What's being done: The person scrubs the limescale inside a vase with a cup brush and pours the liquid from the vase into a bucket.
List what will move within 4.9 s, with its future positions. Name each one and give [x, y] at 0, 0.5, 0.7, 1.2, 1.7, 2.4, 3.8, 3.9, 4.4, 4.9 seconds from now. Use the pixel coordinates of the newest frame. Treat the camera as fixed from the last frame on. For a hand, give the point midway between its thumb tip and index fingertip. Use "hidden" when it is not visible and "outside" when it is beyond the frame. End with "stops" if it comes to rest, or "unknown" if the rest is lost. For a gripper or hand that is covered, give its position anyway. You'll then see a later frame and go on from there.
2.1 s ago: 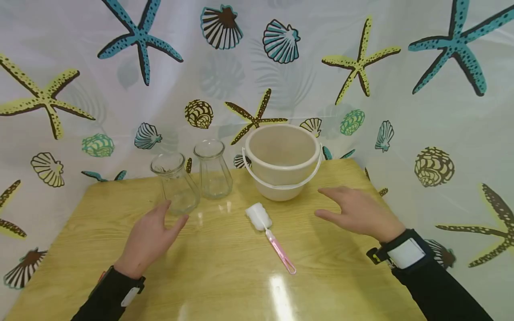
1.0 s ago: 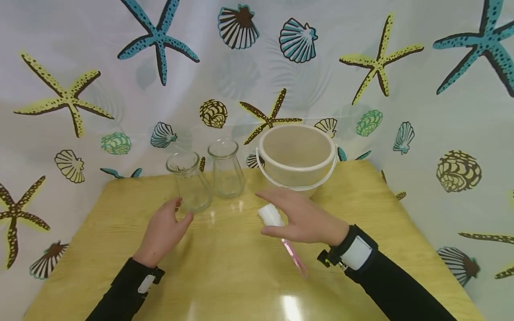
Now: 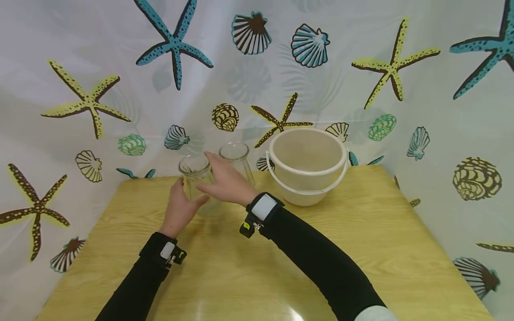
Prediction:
clear glass vase: [202, 184] [201, 184] [201, 184] [202, 187] [204, 194] [226, 210] [241, 236] stops
left hand: [199, 183] [203, 179] [207, 177] [210, 181] [210, 185] [230, 200] [248, 224] stops
right hand: [205, 167] [202, 163] [202, 163] [205, 166] [207, 172] [226, 186] [247, 213] [251, 213] [287, 240] [299, 257]

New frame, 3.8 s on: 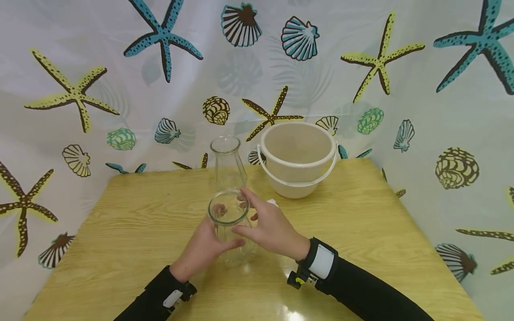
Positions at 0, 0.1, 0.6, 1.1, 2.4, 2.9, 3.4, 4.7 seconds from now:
cup brush with pink handle and white sponge: [285, 234] [285, 234] [285, 234] [283, 234] [300, 212] hidden hidden [245, 190]
right hand: [238, 205] [242, 205] [278, 231] [290, 248] [310, 211] unknown

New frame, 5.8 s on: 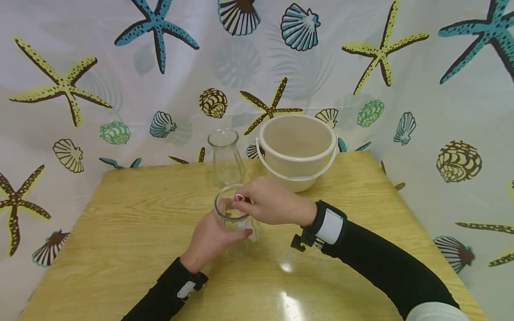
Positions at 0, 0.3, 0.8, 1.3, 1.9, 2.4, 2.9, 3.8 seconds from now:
right hand: [241, 205] [239, 206] [232, 205] [238, 197] [237, 207] [231, 202] [236, 199] [230, 202]

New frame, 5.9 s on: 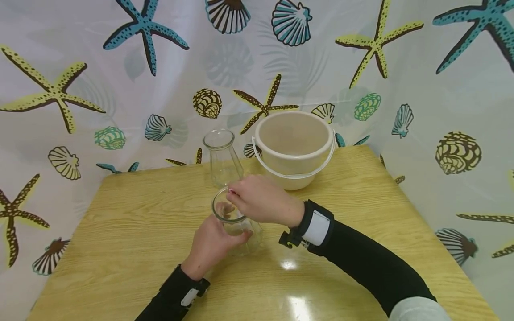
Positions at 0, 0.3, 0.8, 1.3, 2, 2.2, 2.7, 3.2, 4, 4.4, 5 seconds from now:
cup brush with pink handle and white sponge: [238, 211] [237, 220] [230, 214] [232, 209] [237, 219] [235, 220] [228, 213] [233, 206] [238, 214] [236, 219] [225, 211]
right hand: [236, 198] [232, 206] [227, 203] [232, 198] [230, 206] [229, 206] [225, 200] [228, 195] [234, 198] [229, 203] [224, 201]

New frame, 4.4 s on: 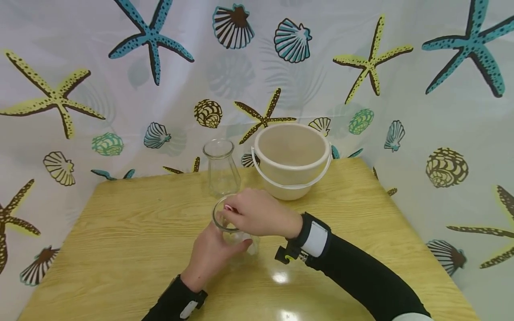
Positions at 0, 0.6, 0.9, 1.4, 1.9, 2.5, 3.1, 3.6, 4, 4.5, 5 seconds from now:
cup brush with pink handle and white sponge: [239, 227] [228, 219] [234, 215] [239, 223] [233, 230] [231, 217] [237, 227] [230, 225] [229, 220] [231, 216] [236, 218]

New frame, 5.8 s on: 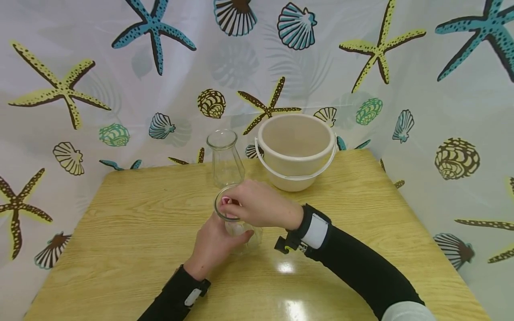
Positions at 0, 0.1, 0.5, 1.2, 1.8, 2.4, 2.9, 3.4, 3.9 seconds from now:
cup brush with pink handle and white sponge: [233, 219] [232, 218] [232, 210] [237, 210] [239, 220] [232, 215] [233, 208] [242, 212] [239, 218]
right hand: [229, 207] [229, 205] [230, 201] [233, 198] [233, 207] [225, 203] [230, 198] [238, 196] [234, 204]

